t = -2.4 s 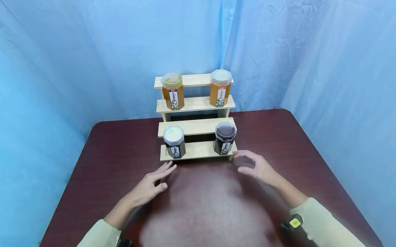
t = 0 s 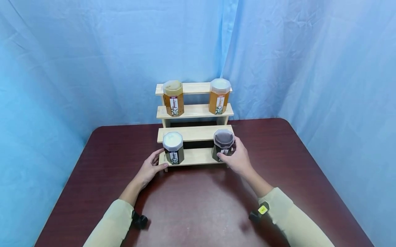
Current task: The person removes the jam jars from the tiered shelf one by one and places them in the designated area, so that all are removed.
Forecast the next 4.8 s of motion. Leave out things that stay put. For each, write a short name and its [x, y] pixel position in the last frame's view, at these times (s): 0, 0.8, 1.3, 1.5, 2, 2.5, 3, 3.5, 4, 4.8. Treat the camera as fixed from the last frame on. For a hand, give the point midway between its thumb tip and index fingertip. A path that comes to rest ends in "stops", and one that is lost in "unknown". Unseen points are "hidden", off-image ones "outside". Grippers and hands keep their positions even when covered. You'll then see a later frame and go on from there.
dark jam jar with purple-grey lid: [223, 145] [236, 141] [254, 133] [254, 127] [246, 123] stops
right hand: [226, 145] [237, 140] [255, 131] [255, 126] [248, 122] [247, 120] [246, 123] [250, 119] [253, 115] [204, 142]

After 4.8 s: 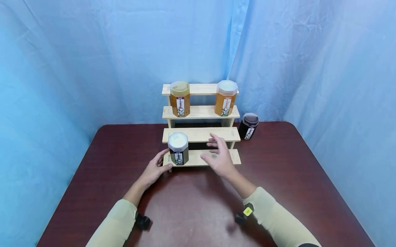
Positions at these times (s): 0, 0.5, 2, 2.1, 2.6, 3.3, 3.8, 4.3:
dark jam jar with white lid: [178, 148] [178, 148] [183, 149] [186, 150] [226, 151] [273, 132] [272, 128] [277, 126]
right hand: [209, 143] [188, 149] [186, 148] [189, 149] [229, 149] [278, 130] [276, 126] [280, 123]

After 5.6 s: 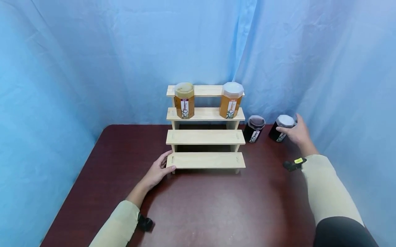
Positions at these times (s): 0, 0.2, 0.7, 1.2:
right hand: [288, 119] [286, 108] [251, 98] [235, 97]

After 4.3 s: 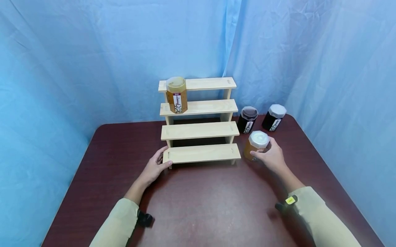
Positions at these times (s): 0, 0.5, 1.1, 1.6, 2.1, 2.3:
right hand: [259, 144] [262, 138] [232, 110] [197, 101] [184, 93] [183, 93]

